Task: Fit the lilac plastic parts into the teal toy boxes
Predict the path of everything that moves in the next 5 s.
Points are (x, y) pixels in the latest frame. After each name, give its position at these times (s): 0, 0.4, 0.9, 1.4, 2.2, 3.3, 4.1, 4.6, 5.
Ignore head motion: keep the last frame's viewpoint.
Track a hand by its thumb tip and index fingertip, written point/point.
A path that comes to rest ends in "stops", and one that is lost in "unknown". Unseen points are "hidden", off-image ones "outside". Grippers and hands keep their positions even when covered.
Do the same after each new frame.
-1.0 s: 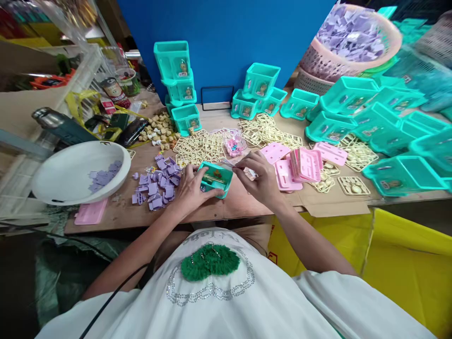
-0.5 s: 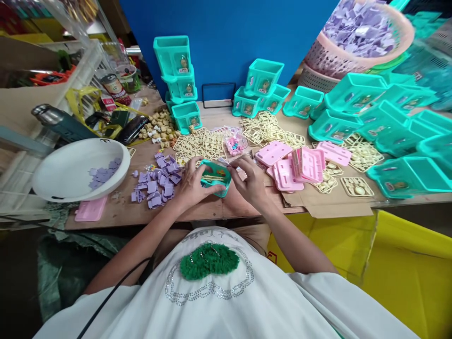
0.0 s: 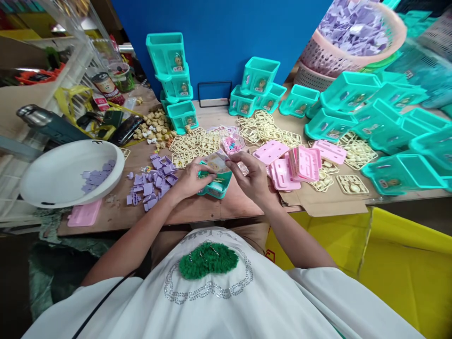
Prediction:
teal toy box: (215, 184) (210, 179) (212, 182) (212, 179) (212, 181) (203, 189) (207, 191) (211, 193) (204, 194)
pink plastic lid: (270, 152) (270, 152) (270, 152) (267, 155) (222, 160) (202, 177) (195, 184) (207, 209) (201, 183)
small clear sticker packet: (217, 163) (212, 174) hidden hidden hidden hidden hidden hidden hidden
left hand: (214, 175)/(215, 174) (212, 190)/(200, 163) (212, 188)/(205, 166) (211, 197)/(204, 161) (208, 196)/(202, 168) (209, 199)/(202, 166) unknown
right hand: (227, 162)/(227, 165) (219, 169)/(217, 174) (252, 151)/(243, 149) (270, 162)/(255, 151) (233, 168)/(227, 142) (210, 195)/(197, 174) (210, 198)/(198, 171) (221, 216)/(218, 172) (211, 171)/(213, 162)

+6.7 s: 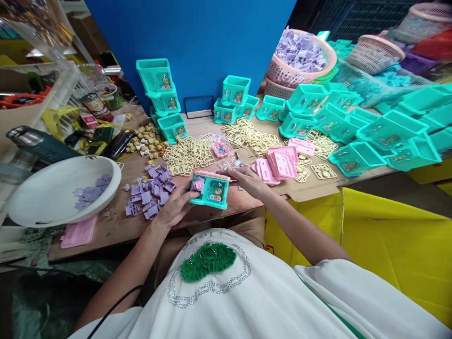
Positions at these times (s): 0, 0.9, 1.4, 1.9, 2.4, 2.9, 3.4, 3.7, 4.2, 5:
teal toy box: (210, 191) (216, 197) (210, 196) (257, 199) (342, 180) (331, 170) (321, 165) stops
pink plastic lid: (212, 175) (228, 179) (218, 179) (275, 181) (358, 169) (348, 158) (336, 155) stops
teal toy box: (355, 158) (355, 158) (355, 158) (355, 158) (355, 158) (355, 158) (355, 158) (389, 159) (235, 183) (202, 193)
left hand: (202, 192)/(206, 184) (213, 195)/(207, 168) (216, 199)/(206, 167) (205, 200)/(197, 167) (230, 186)/(228, 170) (236, 186)/(236, 174) (228, 183)/(229, 171) (219, 180)/(218, 169) (229, 195)/(218, 157) (171, 185)/(167, 168)
right hand: (227, 167)/(215, 175) (223, 203)/(222, 161) (220, 199)/(216, 165) (269, 201)/(270, 164) (340, 171)/(369, 161) (329, 163)/(355, 151) (379, 155)/(387, 158) (429, 154)/(419, 157) (242, 173)/(252, 179) (206, 171)/(212, 175)

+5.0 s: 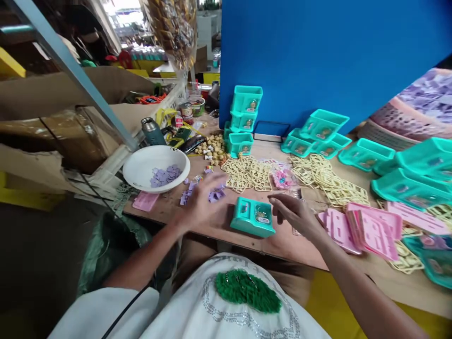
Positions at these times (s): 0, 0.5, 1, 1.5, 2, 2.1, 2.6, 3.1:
teal toy box: (253, 217) (243, 216) (259, 214) (259, 216) (258, 213) (257, 213) (257, 212) (261, 204)
lilac plastic part: hidden hidden (220, 166) (249, 189) (250, 204) (249, 204) (251, 202) (255, 201)
left hand: (232, 198)/(231, 179) (219, 189)/(221, 185) (224, 169)/(220, 169) (252, 197)/(247, 189) (256, 222)/(251, 192) (255, 222)/(251, 192) (249, 208)/(252, 192) (256, 209)/(251, 198)
right hand: (269, 198)/(267, 203) (248, 220)/(246, 198) (258, 208)/(256, 190) (252, 197)/(244, 185) (254, 208)/(247, 198) (253, 208)/(246, 200) (254, 208)/(244, 202) (259, 210)/(253, 196)

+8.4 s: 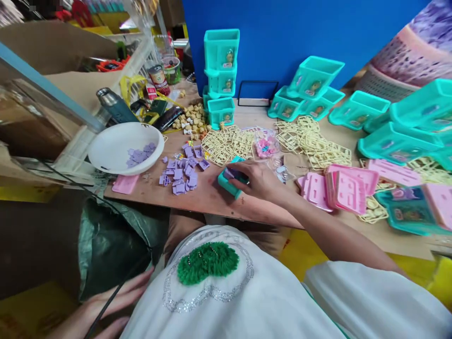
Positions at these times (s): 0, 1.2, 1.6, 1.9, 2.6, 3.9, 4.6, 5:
teal toy box: (234, 177) (231, 186) (230, 186) (230, 185) (231, 186) (231, 184) (229, 183) (232, 184)
lilac plastic part: (230, 174) (221, 179) hidden hidden hidden (225, 177) (225, 175) (228, 176)
left hand: (133, 315)/(155, 282) (230, 202)/(223, 171) (224, 199)/(223, 172) (223, 199)/(221, 172) (224, 198)/(223, 176) (225, 200)/(223, 175) (226, 200)/(223, 175) (226, 199)/(223, 170)
right hand: (230, 179)/(227, 172) (228, 186)/(217, 178) (229, 183)/(215, 179) (226, 181)/(220, 187) (224, 181)/(223, 193) (224, 181)/(219, 176) (227, 183)/(218, 175) (228, 183)/(223, 171)

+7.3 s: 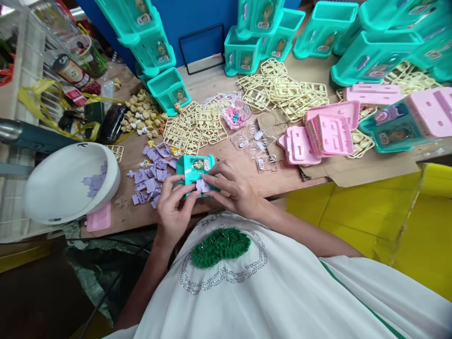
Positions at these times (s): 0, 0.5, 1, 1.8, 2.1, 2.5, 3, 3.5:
teal toy box: (196, 174) (188, 178) (187, 180) (186, 184) (187, 184) (187, 187) stops
lilac plastic part: (203, 186) (191, 189) (188, 193) (185, 199) stops
left hand: (194, 190)/(198, 189) (188, 191)/(191, 190) (181, 195)/(186, 193) (179, 198)/(183, 198) (184, 199)/(187, 199) stops
right hand: (206, 194)/(196, 180) (196, 197)/(189, 184) (196, 199)/(187, 189) (189, 205)/(181, 197) (190, 204)/(180, 197) (192, 206)/(183, 198) stops

